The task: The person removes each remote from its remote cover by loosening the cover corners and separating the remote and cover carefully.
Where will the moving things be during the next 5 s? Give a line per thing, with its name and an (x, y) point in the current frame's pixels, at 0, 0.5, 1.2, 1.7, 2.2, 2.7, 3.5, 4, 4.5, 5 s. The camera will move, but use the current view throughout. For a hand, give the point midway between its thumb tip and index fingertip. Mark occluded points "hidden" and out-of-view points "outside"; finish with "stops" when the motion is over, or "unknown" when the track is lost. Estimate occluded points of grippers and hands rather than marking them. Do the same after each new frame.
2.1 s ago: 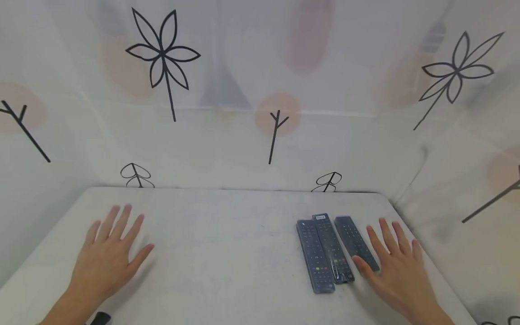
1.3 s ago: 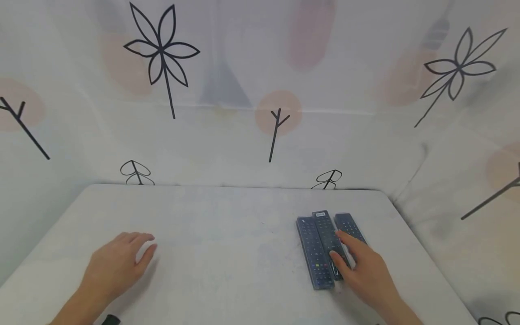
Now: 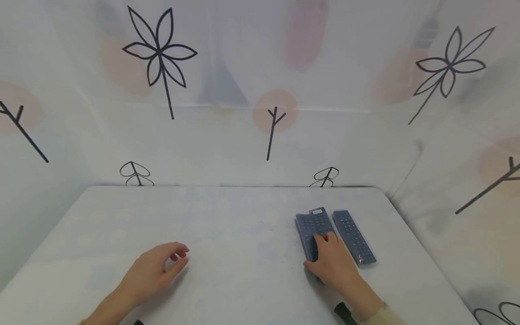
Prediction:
black remote control: (310, 246) (311, 243) (309, 246) (303, 246) (299, 246) (284, 253) (259, 266) (257, 262) (250, 254) (249, 247)
translucent bluish remote cover: (310, 246) (311, 243) (309, 246) (303, 246) (299, 246) (284, 253) (259, 266) (257, 262) (250, 254) (249, 250)
left hand: (195, 257) (196, 257) (198, 257) (198, 258) (201, 255) (213, 244) (242, 249) (241, 248) (242, 247) (252, 233)
right hand: (319, 253) (321, 250) (315, 255) (316, 252) (310, 252) (294, 262) (274, 278) (271, 271) (259, 266) (255, 252)

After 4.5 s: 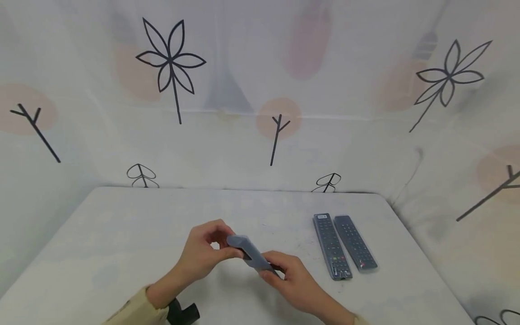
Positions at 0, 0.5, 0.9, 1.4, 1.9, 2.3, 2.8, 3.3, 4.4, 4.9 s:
black remote control: (253, 255) (252, 248) (256, 242) stops
translucent bluish remote cover: (253, 255) (252, 251) (255, 245) stops
left hand: (245, 248) (256, 234) (263, 228) (268, 227) (267, 228) (265, 226) (267, 228) (266, 222) stops
right hand: (261, 267) (258, 254) (261, 245) (263, 241) (266, 231) (271, 226) (272, 226) (271, 220) (272, 218) (276, 214)

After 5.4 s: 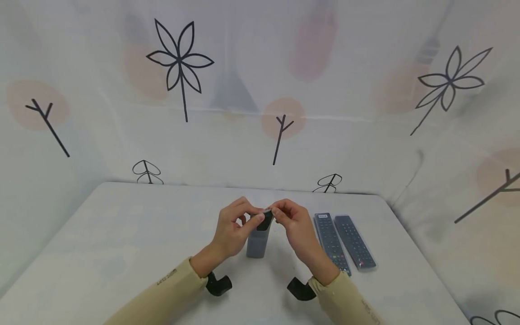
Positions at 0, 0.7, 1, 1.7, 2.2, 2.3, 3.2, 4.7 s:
left hand: (270, 217) (270, 216) (270, 214) (269, 215) (268, 211) (268, 211) (264, 206) (259, 206)

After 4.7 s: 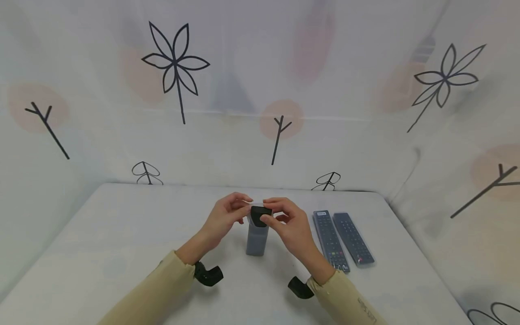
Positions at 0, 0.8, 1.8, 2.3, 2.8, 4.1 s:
left hand: (258, 206) (258, 210) (256, 214) (256, 213) (256, 214) (256, 220)
right hand: (270, 213) (279, 210) (277, 211) (276, 213) (277, 214) (276, 222)

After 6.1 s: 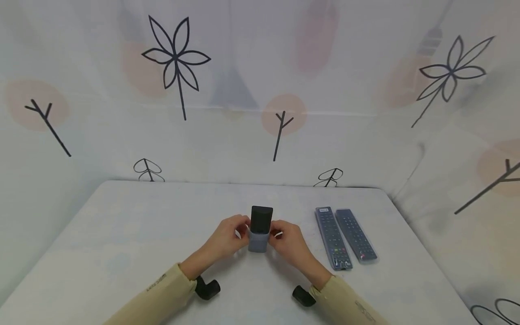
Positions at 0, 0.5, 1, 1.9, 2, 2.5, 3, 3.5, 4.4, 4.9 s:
left hand: (255, 235) (254, 238) (254, 240) (255, 243) (255, 242) (256, 241) (254, 244) (261, 245) stops
right hand: (275, 235) (273, 235) (274, 238) (275, 242) (274, 242) (275, 245) (276, 246) (275, 244) (281, 220) (276, 211)

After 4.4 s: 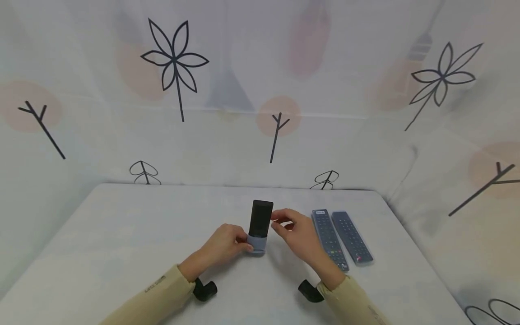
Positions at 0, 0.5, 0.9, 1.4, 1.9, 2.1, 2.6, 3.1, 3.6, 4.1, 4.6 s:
black remote control: (260, 226) (258, 229) (258, 229) (258, 229) (262, 226) (264, 222) (267, 220) (273, 220) (277, 222) (275, 223) (272, 225)
translucent bluish remote cover: (257, 245) (257, 246) (256, 246) (256, 246) (258, 244) (255, 240) (248, 234) (248, 234) (249, 237) (245, 237) (241, 236)
left hand: (258, 249) (258, 251) (258, 251) (258, 250) (260, 248) (258, 246) (255, 243) (257, 242) (252, 231) (249, 232) (243, 231)
right hand: (278, 222) (273, 211) (272, 212) (271, 211) (280, 207) (285, 205) (288, 205) (294, 207) (298, 209) (297, 213) (296, 215)

